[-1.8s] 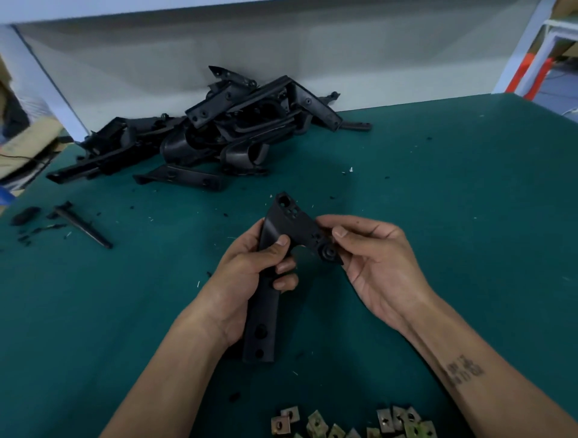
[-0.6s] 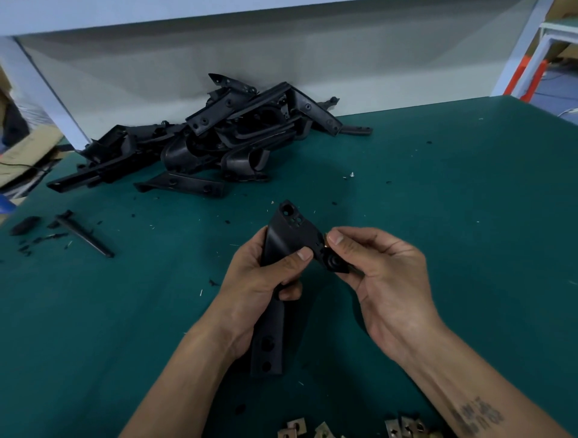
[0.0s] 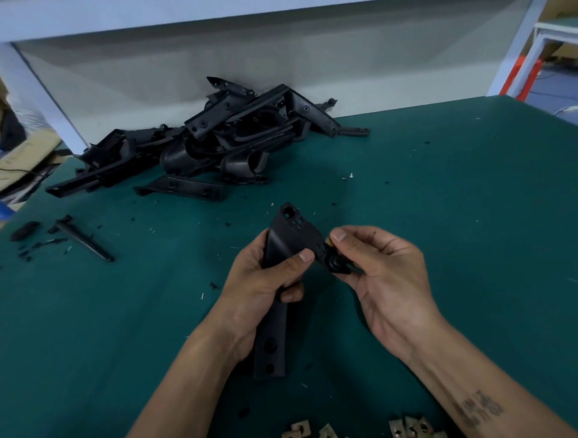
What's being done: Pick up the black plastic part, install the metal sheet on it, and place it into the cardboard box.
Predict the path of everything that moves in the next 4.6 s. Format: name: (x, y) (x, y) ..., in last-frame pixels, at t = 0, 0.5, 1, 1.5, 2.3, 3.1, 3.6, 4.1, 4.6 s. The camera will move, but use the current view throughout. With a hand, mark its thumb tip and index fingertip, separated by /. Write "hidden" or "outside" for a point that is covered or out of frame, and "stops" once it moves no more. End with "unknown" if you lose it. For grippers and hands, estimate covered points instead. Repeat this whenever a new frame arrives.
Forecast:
black L-shaped plastic part: (279, 268) (281, 269) (278, 271) (276, 271) (284, 279) (284, 279) (270, 274) (262, 272) (265, 274)
small brass metal clip: (329, 241) (330, 243) (329, 245) (319, 251) (327, 252) (329, 253) (314, 243) (298, 232) (302, 235)
small brass metal clip: hidden hidden hidden hidden hidden (422, 360) (355, 291) (336, 280) (335, 285)
left hand: (315, 255)/(308, 248) (315, 258)/(307, 250) (314, 258)/(303, 250) (311, 260)/(306, 250) (305, 244)/(303, 254) (306, 248)/(308, 251) (294, 239)/(292, 247) (279, 228)/(280, 239) (283, 230)/(282, 243)
right hand: (335, 234)/(336, 235) (329, 236)/(338, 240) (343, 223)/(334, 249) (341, 234)/(326, 252) outside/(417, 437) (428, 365)/(420, 355) (354, 289)/(342, 279) (345, 289)/(334, 278) (342, 299)/(337, 282)

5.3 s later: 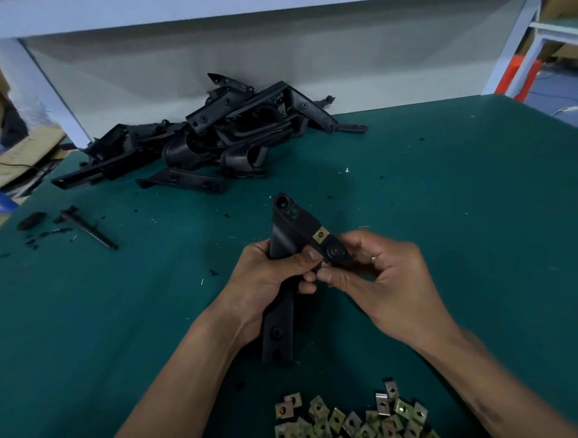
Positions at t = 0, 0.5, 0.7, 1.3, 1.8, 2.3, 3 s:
black L-shaped plastic part: (285, 262) (279, 259) (283, 266) (286, 269) (289, 272) stops
small brass metal clip: (321, 235) (313, 228) (322, 238) (327, 242) (338, 252) stops
small brass metal clip: (324, 266) (315, 255) (320, 266) (346, 243) (349, 215) (326, 214) (328, 219)
left hand: (322, 256)/(320, 261) (316, 249)/(312, 252) (321, 257)/(321, 260) (317, 261)/(315, 256) (305, 231)/(316, 246) (308, 233)/(322, 248) (308, 235)/(321, 247)
right hand: (319, 273)/(320, 253) (331, 296)/(333, 291) (323, 268)/(319, 256) (348, 250)/(345, 247) (350, 219)/(348, 213) (325, 219)/(323, 212) (329, 218)/(335, 222)

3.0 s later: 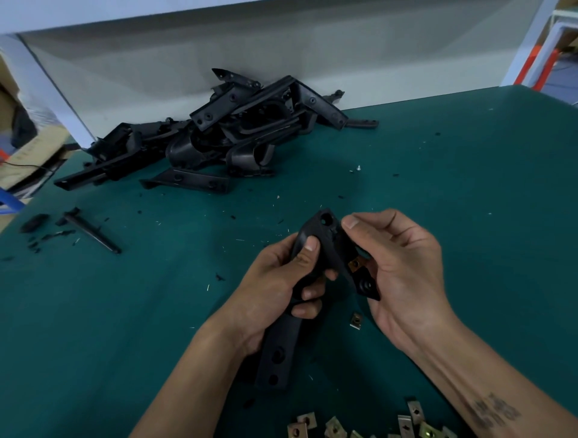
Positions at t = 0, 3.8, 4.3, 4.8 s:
black L-shaped plastic part: (251, 154) (251, 154) (250, 158) (255, 121)
left hand: (321, 240)/(335, 254) (249, 218)/(262, 212) (226, 208)/(242, 205) (232, 204)/(238, 191)
right hand: (345, 222)/(351, 227) (412, 216)/(404, 214) (263, 152)/(248, 142) (248, 137)/(254, 136)

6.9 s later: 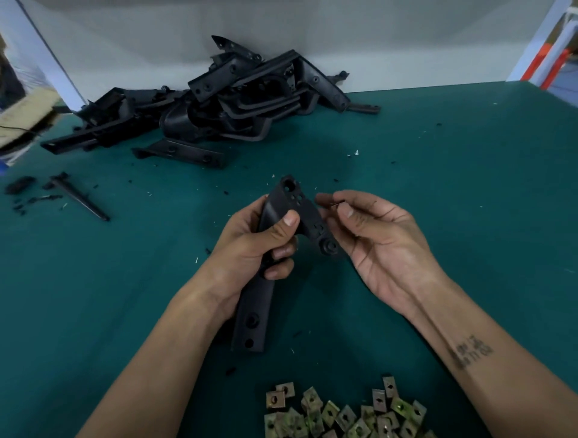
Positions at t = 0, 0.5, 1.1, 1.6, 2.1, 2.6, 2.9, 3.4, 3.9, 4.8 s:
black L-shaped plastic part: (269, 248) (258, 248) (258, 249) (254, 247) (253, 249) (253, 249) (249, 249) (248, 250) (239, 245) (238, 250)
small brass metal clip: (336, 206) (329, 218) (324, 222) (322, 221) (341, 206) (328, 219) (323, 221) (320, 223) (309, 212) (298, 212)
left hand: (302, 218)/(294, 219) (297, 216)/(289, 218) (299, 219)/(291, 216) (297, 219)/(291, 216) (298, 221)/(290, 216) (299, 220)/(291, 217) (297, 218)/(290, 217) (296, 217)/(286, 217) (287, 207)/(282, 209) (278, 204)/(274, 212)
right hand: (337, 213)/(333, 200) (339, 220)/(329, 209) (330, 228)/(322, 209) (332, 231)/(323, 213) (345, 215)/(336, 199) (326, 229)/(329, 207) (332, 226)/(324, 209) (333, 228)/(326, 217) (299, 245)/(312, 210) (307, 231)/(305, 209)

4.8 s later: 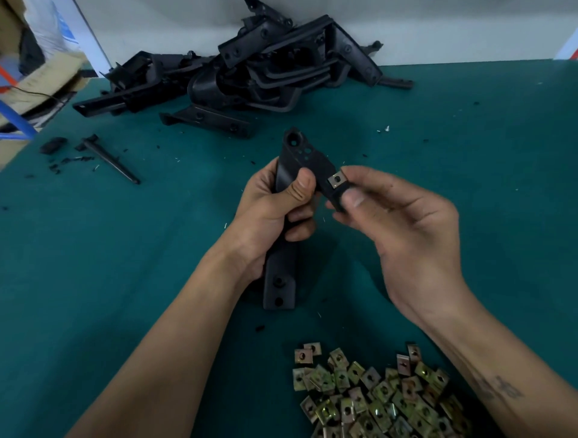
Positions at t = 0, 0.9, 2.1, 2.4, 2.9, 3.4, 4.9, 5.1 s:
black L-shaped plastic part: (287, 206) (299, 214) (303, 227) (300, 230) (304, 225) (309, 232) stops
small brass metal clip: (337, 179) (357, 197) (359, 210) (354, 214) (358, 212) (364, 222) stops
small brass metal clip: (414, 351) (414, 351) (414, 351) (414, 351) (414, 351) (424, 354) (364, 184) (364, 182)
left hand: (314, 171)/(310, 180) (335, 185)/(329, 191) (348, 205)/(333, 207) (338, 202)/(334, 211) (339, 197)/(335, 205) (340, 194)/(336, 209) (334, 183)/(351, 206) (336, 184)/(351, 205)
right hand: (345, 198)/(345, 176) (361, 189)/(355, 203) (339, 224)/(381, 232) (337, 224)/(374, 235) (365, 249)/(377, 260) (417, 366)/(425, 360) (372, 188)/(370, 171) (372, 188)/(375, 182)

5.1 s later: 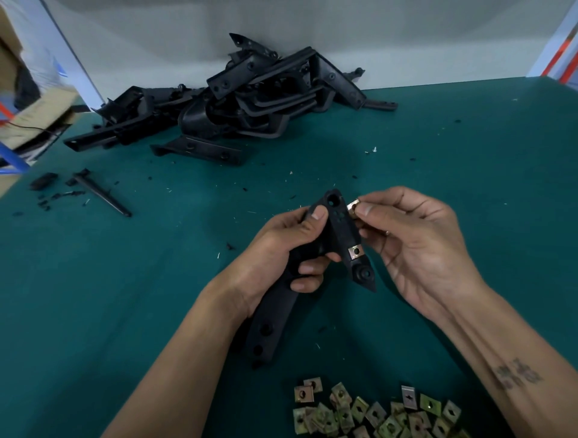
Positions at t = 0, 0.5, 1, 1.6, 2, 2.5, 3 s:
small brass metal clip: (354, 207) (353, 208) (358, 208) (351, 211) (340, 206) (332, 211) (329, 202)
left hand: (326, 210)/(343, 229) (328, 214)/(340, 229) (331, 218)/(343, 228) (331, 217)/(340, 232) (325, 214)/(338, 225) (325, 215)/(339, 221) (320, 205)/(332, 218)
right hand: (362, 213)/(364, 208) (352, 209)/(366, 219) (354, 208)/(370, 221) (352, 211)/(362, 218) (330, 246)/(346, 215) (315, 250)/(338, 219) (335, 222)/(329, 200)

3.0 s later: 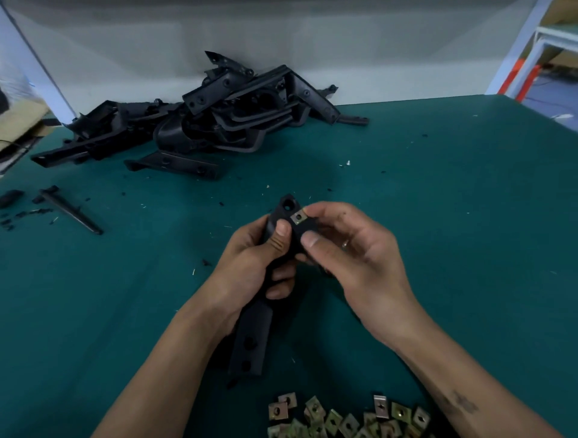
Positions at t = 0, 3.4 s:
left hand: (291, 220)/(304, 232) (241, 213)/(249, 217)
right hand: (306, 236)/(300, 215) (411, 186)/(408, 184)

